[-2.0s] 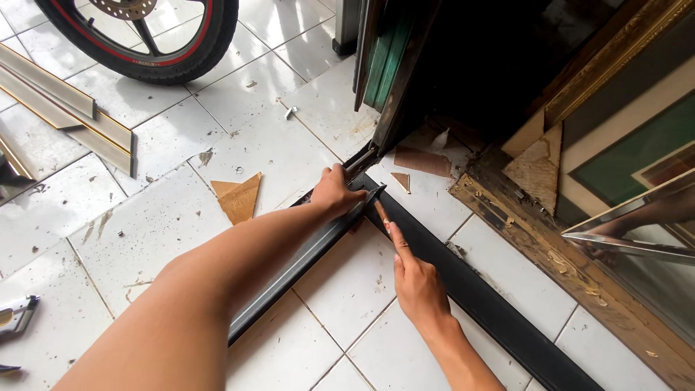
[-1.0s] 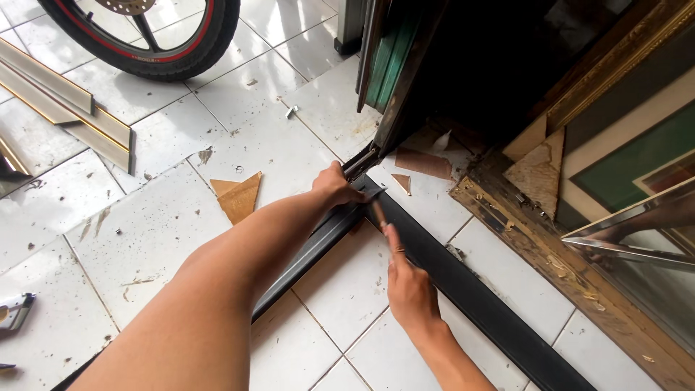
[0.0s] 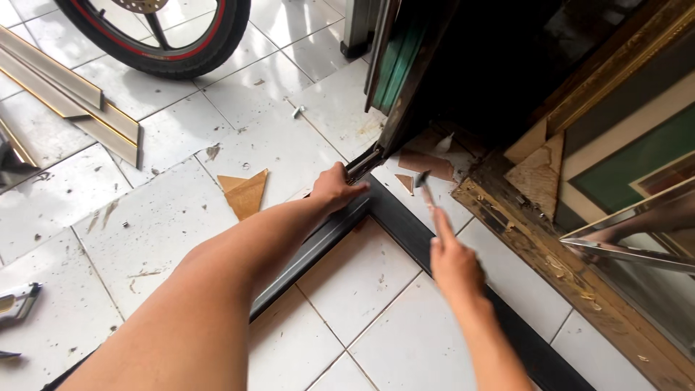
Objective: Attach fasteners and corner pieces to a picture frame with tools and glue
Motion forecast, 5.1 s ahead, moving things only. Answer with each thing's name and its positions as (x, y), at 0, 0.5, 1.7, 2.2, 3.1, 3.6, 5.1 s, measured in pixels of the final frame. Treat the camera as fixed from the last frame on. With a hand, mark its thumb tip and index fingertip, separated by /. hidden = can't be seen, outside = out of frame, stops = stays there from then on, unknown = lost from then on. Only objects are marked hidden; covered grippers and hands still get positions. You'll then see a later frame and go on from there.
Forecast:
small hammer with wooden handle: (433, 210) (465, 234) (465, 234) (465, 234) (465, 234) (448, 209) (390, 219)
left hand: (370, 186)/(346, 180) (182, 197)/(172, 202) (143, 241)/(141, 240) (362, 213)/(360, 208) (366, 204)/(369, 202) (365, 202)/(367, 201) (370, 194)/(349, 185)
right hand: (433, 242)/(433, 208) (418, 201)/(413, 193) (197, 218)/(206, 213) (382, 202)/(382, 194) (411, 207)/(408, 186) (449, 227)/(453, 215) (398, 252)/(394, 216)

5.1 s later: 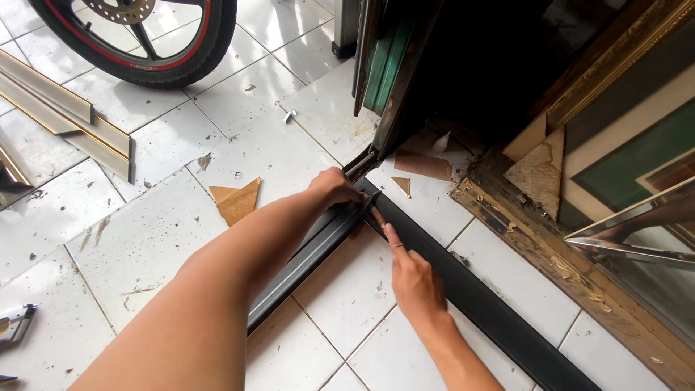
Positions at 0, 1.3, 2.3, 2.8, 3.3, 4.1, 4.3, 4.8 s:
small hammer with wooden handle: (384, 227) (381, 230) (471, 237) stops
triangular wooden corner piece: (241, 204) (241, 204) (241, 204) (224, 218) (271, 255) (368, 201) stops
left hand: (366, 199)/(345, 190) (367, 200)/(344, 181) (240, 210)/(212, 191) (211, 218)/(211, 207) (257, 250)/(254, 241) (351, 218)/(359, 206) (352, 211)/(360, 203) (347, 227)/(353, 210)
right hand: (395, 261)/(390, 224) (396, 266)/(386, 228) (401, 198)/(398, 188) (351, 225)/(345, 220) (290, 256)/(289, 222) (388, 215)/(387, 200) (395, 207)/(390, 202) (453, 164)/(462, 171)

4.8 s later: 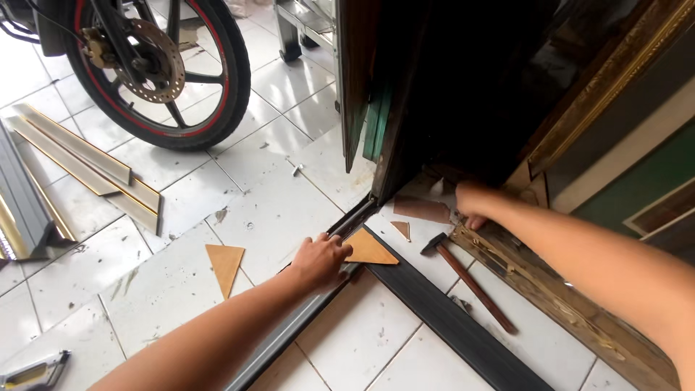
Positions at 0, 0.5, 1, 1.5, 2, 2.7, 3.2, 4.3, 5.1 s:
triangular wooden corner piece: (367, 249) (368, 247) (351, 234) (355, 245) (372, 245) (317, 266) (318, 266) (317, 267) (262, 272)
small white glue bottle: (438, 188) (438, 188) (437, 185) (435, 180) (415, 214) (388, 233) (390, 235) (396, 241) (363, 240)
left hand: (342, 275)/(348, 258) (361, 266)/(356, 243) (362, 256)/(357, 249) (359, 246)/(373, 256) (365, 263)/(368, 240) (321, 283)/(302, 256) (322, 282)/(302, 255) (321, 283)/(302, 257) (275, 286)/(248, 279)
right hand: (447, 208)/(456, 215) (447, 205)/(457, 176) (431, 205)/(444, 179) (425, 183)/(430, 182) (412, 223)/(406, 213) (384, 239)/(389, 236) (387, 240)/(396, 241) (395, 247)/(406, 246) (361, 245)/(373, 242)

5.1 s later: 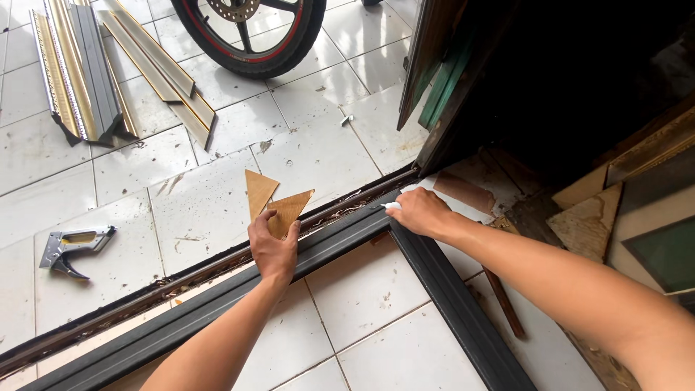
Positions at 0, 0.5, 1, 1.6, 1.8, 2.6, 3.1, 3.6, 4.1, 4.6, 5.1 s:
triangular wooden corner piece: (289, 210) (281, 213) (287, 211) (297, 212) (312, 211) (398, 216) (403, 214) (396, 210) stops
small white glue bottle: (394, 206) (388, 203) (391, 227) (414, 225) (416, 228) (461, 214) (456, 214) (455, 212) (434, 208) (423, 203) (431, 215)
left hand: (298, 226)/(274, 212) (291, 228)/(267, 214) (295, 224)/(273, 210) (303, 226)/(283, 209) (315, 226)/(298, 207) (386, 231)/(390, 191) (397, 238)/(401, 193) (425, 258)/(410, 212) (421, 261)/(412, 215) (425, 258)/(412, 216) (412, 256)/(405, 220)
right hand: (391, 211)/(403, 212) (384, 215)/(400, 213) (389, 234)/(403, 236) (408, 232)/(422, 237) (411, 235)/(425, 239) (447, 216)/(452, 229) (443, 216)/(448, 228) (442, 214)/(446, 226) (424, 211)/(433, 220) (416, 209)/(423, 212) (425, 220)/(436, 228)

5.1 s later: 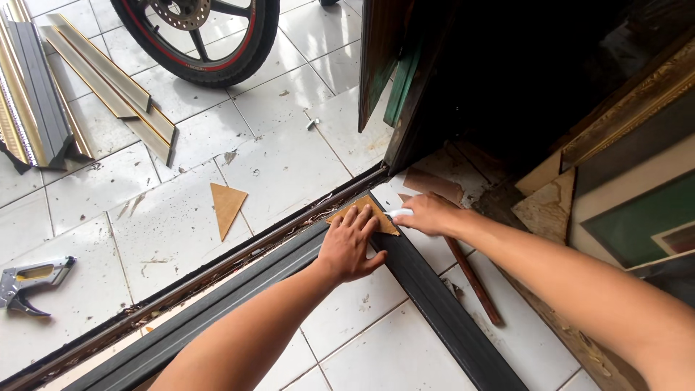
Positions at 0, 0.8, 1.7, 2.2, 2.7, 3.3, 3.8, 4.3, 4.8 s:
small white glue bottle: (402, 214) (362, 190) (351, 194) (403, 192) (395, 240) (390, 238) (367, 233) (365, 230) (398, 218)
left hand: (385, 257)/(376, 222) (385, 276)/(376, 220) (385, 274)/(375, 221) (357, 229)/(370, 219) (366, 221)/(370, 212) (366, 219)/(375, 213) (364, 222)/(374, 216) (365, 221)/(366, 211) (322, 240)/(330, 220)
right hand: (395, 219)/(407, 226) (367, 194)/(358, 188) (357, 183)/(352, 189) (399, 201)/(398, 192) (390, 245)/(400, 242) (387, 241)/(399, 244) (359, 234)/(374, 238) (358, 234)/(373, 238) (396, 224)/(402, 228)

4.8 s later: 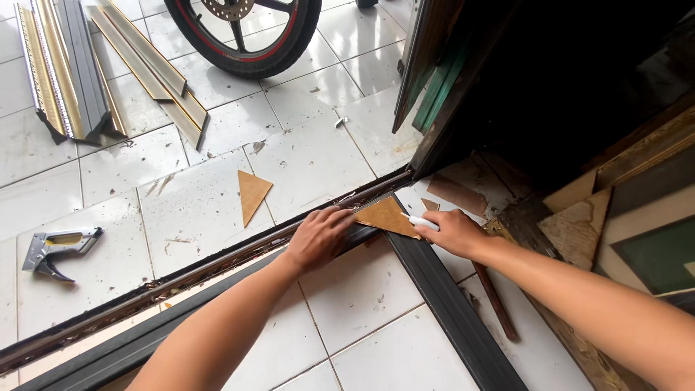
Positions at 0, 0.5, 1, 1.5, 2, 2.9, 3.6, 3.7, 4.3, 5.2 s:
triangular wooden corner piece: (252, 193) (252, 193) (252, 193) (252, 193) (252, 188) (341, 181) (414, 189) (414, 189) (423, 175) (390, 214)
small white glue bottle: (422, 223) (399, 210) (417, 222) (383, 206) (415, 213) (429, 213) (461, 177) (461, 176) hidden hidden
left hand: (345, 238)/(355, 218) (356, 251)/(360, 218) (356, 255)/(361, 217) (347, 254)/(351, 219) (277, 207)/(258, 189) (355, 193)/(322, 178) (366, 184)/(363, 178) (371, 185)/(367, 179) (429, 198)/(429, 182) (370, 225)/(367, 208)
right hand: (420, 229)/(426, 233) (393, 214)/(402, 214) (409, 226)/(424, 231) (375, 211)/(390, 216) (408, 215)/(424, 223) (419, 213)/(425, 228) (459, 181)/(465, 176) (457, 181)/(464, 175) (434, 173)/(428, 181) (406, 236)/(409, 215)

